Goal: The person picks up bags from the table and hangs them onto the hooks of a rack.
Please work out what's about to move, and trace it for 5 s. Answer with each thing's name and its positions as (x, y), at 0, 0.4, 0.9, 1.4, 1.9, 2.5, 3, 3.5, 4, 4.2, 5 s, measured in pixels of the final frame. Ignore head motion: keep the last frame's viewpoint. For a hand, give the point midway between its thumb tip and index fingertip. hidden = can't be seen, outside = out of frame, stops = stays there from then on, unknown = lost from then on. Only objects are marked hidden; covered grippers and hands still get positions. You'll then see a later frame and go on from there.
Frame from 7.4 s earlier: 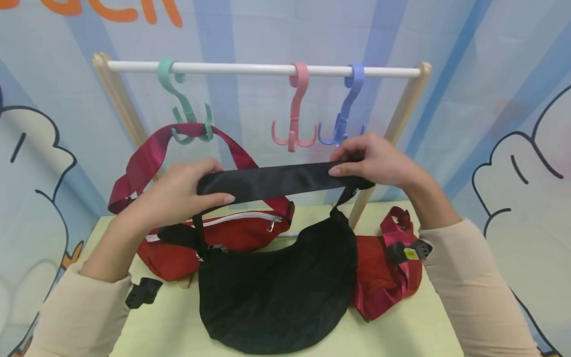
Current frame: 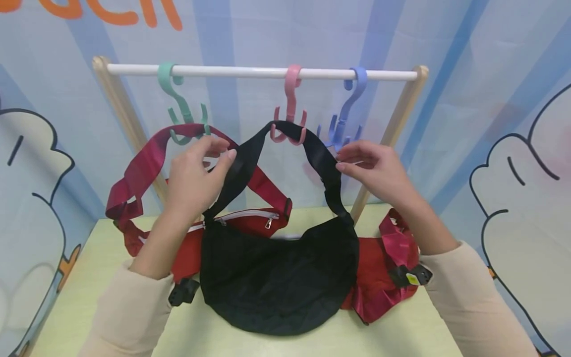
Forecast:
left hand: (236, 153) (244, 152) (274, 170) (292, 202) (307, 235) (331, 270) (354, 296) (366, 303) (362, 314) (356, 314) (354, 307)
right hand: (334, 161) (340, 169) (351, 186) (359, 205) (370, 225) (388, 251) (388, 266) (386, 268) (388, 273) (390, 278) (390, 284)

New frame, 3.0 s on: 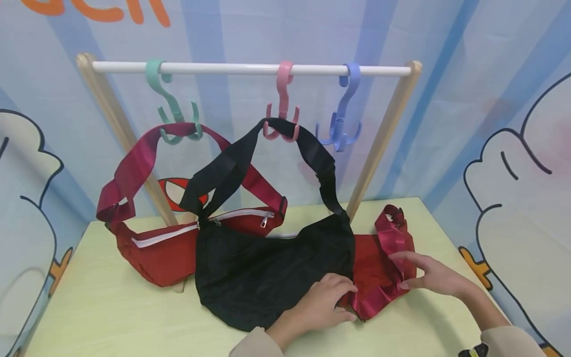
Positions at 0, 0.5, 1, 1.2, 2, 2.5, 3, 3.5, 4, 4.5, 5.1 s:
left hand: (350, 293) (363, 300) (358, 312) (353, 312) (351, 305) (353, 305) (359, 308) (360, 306) (356, 305) (361, 295) (356, 279)
right hand: (384, 262) (382, 265) (384, 270) (386, 275) (386, 281) (387, 281) (386, 278) (386, 276) (385, 274) (386, 271) (391, 265)

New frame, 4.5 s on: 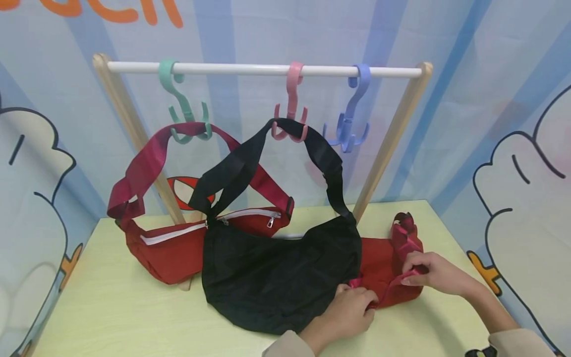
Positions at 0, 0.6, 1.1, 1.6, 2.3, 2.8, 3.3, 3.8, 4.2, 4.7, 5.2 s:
red shoulder bag: (382, 272) (382, 272) (382, 274) (384, 275) (389, 283) (392, 290) (393, 292) stops
left hand: (367, 298) (362, 281) (358, 273) (359, 264) (355, 252) (354, 248) (356, 240) (354, 231) (354, 223) (355, 216) (357, 204)
right hand: (393, 273) (398, 268) (402, 270) (404, 264) (417, 251) (425, 244) (430, 230) (431, 214) (433, 206) (432, 194) (433, 182)

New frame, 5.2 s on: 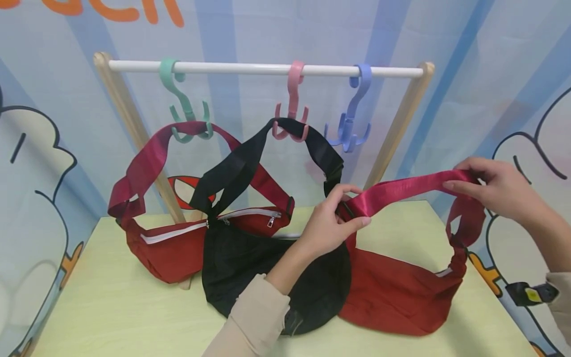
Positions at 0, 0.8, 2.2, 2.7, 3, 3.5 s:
red shoulder bag: (397, 295) (401, 291) (389, 260) (386, 258) (383, 256) (382, 256)
left hand: (357, 204) (354, 190) (341, 163) (336, 151) (329, 141) (323, 136)
right hand: (433, 182) (439, 166) (427, 131) (415, 123) (404, 117) (390, 108)

